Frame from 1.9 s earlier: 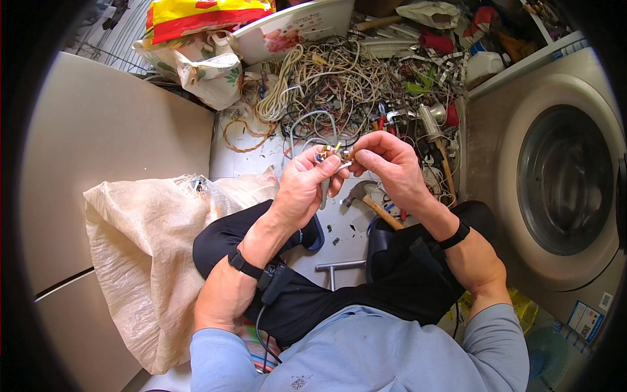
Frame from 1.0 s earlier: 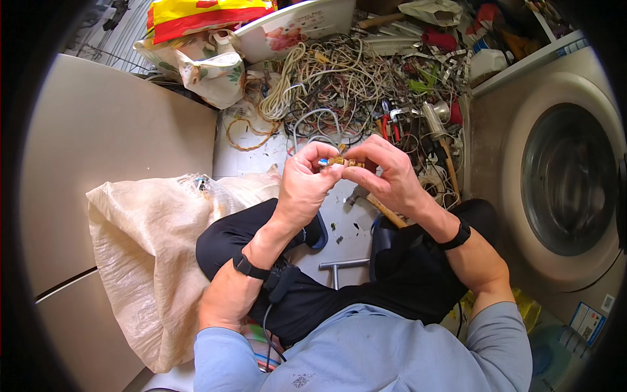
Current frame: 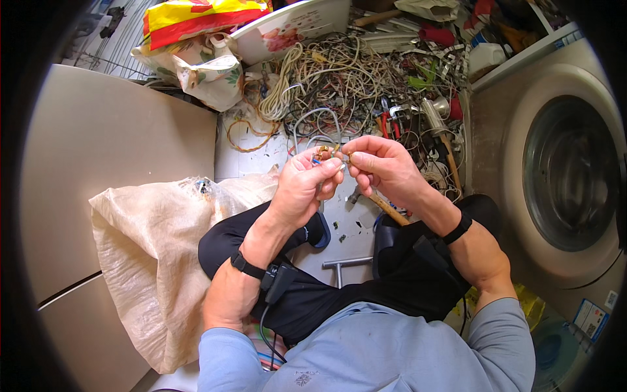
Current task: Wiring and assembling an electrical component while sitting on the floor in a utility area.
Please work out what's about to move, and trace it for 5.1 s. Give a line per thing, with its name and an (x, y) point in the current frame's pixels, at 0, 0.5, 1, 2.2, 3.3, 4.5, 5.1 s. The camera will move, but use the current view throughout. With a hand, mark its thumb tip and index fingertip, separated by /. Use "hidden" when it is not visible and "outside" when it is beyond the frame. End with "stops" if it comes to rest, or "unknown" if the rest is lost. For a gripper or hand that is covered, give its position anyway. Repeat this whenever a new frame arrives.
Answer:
gray electrical cable with brass terminals: (329, 159) (326, 159) (330, 163) (338, 168) (339, 178) (344, 175) (344, 173)
left hand: (336, 159)/(337, 157) (334, 159)/(337, 157) (346, 162)/(349, 171) (342, 161)/(344, 171) (340, 165)/(348, 180) (342, 183)/(341, 172) (345, 178)/(347, 174)
right hand: (354, 153)/(345, 154) (355, 145)/(351, 146) (349, 154)/(346, 149) (343, 160)/(346, 160) (351, 169)/(347, 163) (354, 164)/(345, 161) (359, 161)/(350, 147)

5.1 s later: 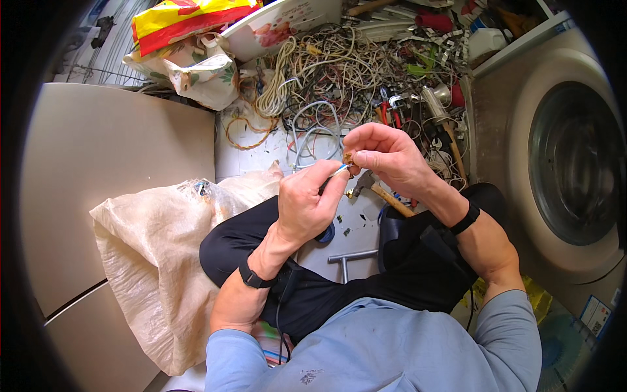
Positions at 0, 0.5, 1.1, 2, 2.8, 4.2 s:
gray electrical cable with brass terminals: (341, 170) (340, 166) (337, 163) (307, 138) (314, 127) (325, 134)
left hand: (343, 174)/(344, 170) (339, 171)/(345, 167) (335, 155)/(343, 160) (310, 110)/(316, 108) (314, 109)/(318, 108) (334, 110)/(339, 109)
right hand: (357, 156)/(346, 142) (353, 152)/(344, 144) (346, 153)/(339, 145) (436, 193)/(436, 194) (436, 226)/(436, 226) (439, 268)/(449, 276)

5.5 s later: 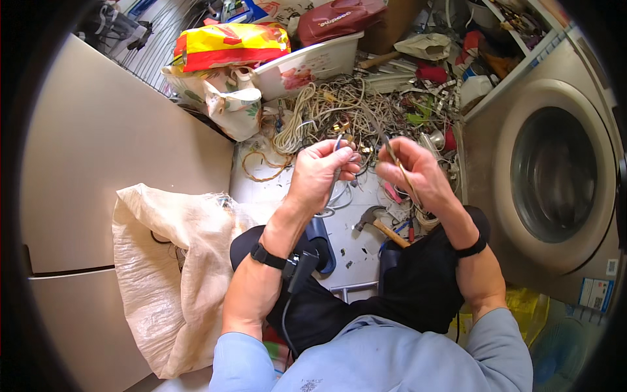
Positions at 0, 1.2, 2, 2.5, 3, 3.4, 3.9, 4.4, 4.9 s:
gray electrical cable with brass terminals: (338, 153) (355, 163) (360, 170) (361, 174) (361, 174) (358, 189) (355, 198) (352, 190) (355, 192)
metal scissors with brass handles: (393, 157) (382, 175) (381, 183) (377, 182) (377, 181) (381, 183) (377, 191) (383, 183) (380, 169)
left hand: (349, 148)/(352, 146) (354, 164)/(355, 158) (361, 170)/(356, 173) (360, 173)/(359, 179) (361, 174)/(361, 181) (349, 159)/(370, 159) (358, 160)/(378, 170) (354, 157)/(363, 163) (357, 165)/(364, 167)
right hand: (379, 167)/(382, 159) (379, 187)/(384, 196) (368, 196)/(374, 185) (366, 196)/(377, 180) (365, 197)/(383, 186) (373, 194)/(377, 190) (374, 205)/(360, 212) (370, 194)/(366, 196) (367, 176)/(366, 182)

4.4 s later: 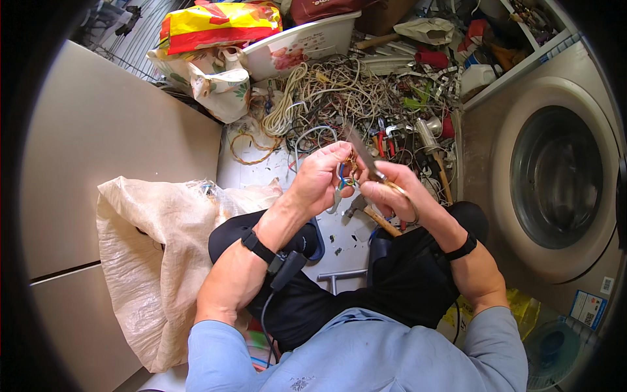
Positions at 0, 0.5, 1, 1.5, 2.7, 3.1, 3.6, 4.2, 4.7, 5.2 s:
gray electrical cable with brass terminals: (342, 180) (345, 182) (349, 174) (339, 172) (340, 176) (340, 181) (343, 184) (339, 194) (333, 195) (339, 183)
metal scissors with brass handles: (376, 174) (373, 159) (384, 151) (392, 145) (368, 171) (367, 174) (370, 177) (369, 193) (369, 199) (382, 157)
left hand: (346, 145)/(356, 151) (349, 152)/(357, 156) (362, 169)/(364, 167) (354, 160)/(353, 165) (349, 169)/(354, 167) (351, 171)/(356, 169) (353, 174)/(357, 173) (358, 163)/(369, 174) (354, 162)/(356, 180) (347, 147)/(351, 159)
right hand: (362, 186)/(357, 187) (358, 167)/(358, 173) (369, 158)/(369, 167) (375, 155)/(372, 156) (367, 180)/(369, 161) (364, 188)/(364, 164) (364, 185)/(372, 173) (366, 212)/(363, 196) (364, 215)/(355, 201) (366, 166)/(366, 167)

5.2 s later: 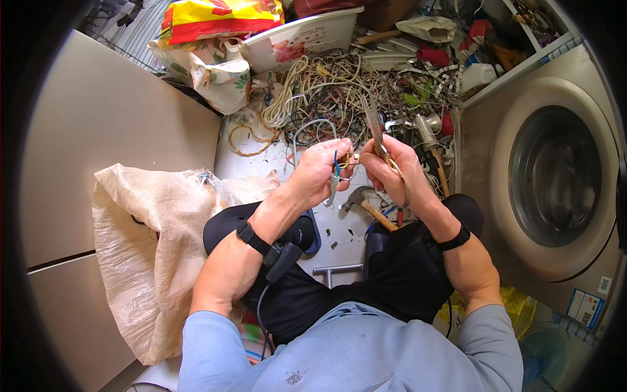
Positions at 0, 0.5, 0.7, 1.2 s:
gray electrical cable with brass terminals: (337, 174) (345, 173) (347, 172) (326, 162)
metal scissors with brass handles: (381, 149) (386, 139) (388, 135) (390, 164)
left hand: (346, 139)/(349, 150) (353, 148)/(361, 156) (355, 154)/(363, 158) (336, 141)/(343, 144)
right hand: (364, 157)/(365, 159) (369, 139)/(368, 152) (371, 141)/(370, 149) (377, 176)/(380, 171)

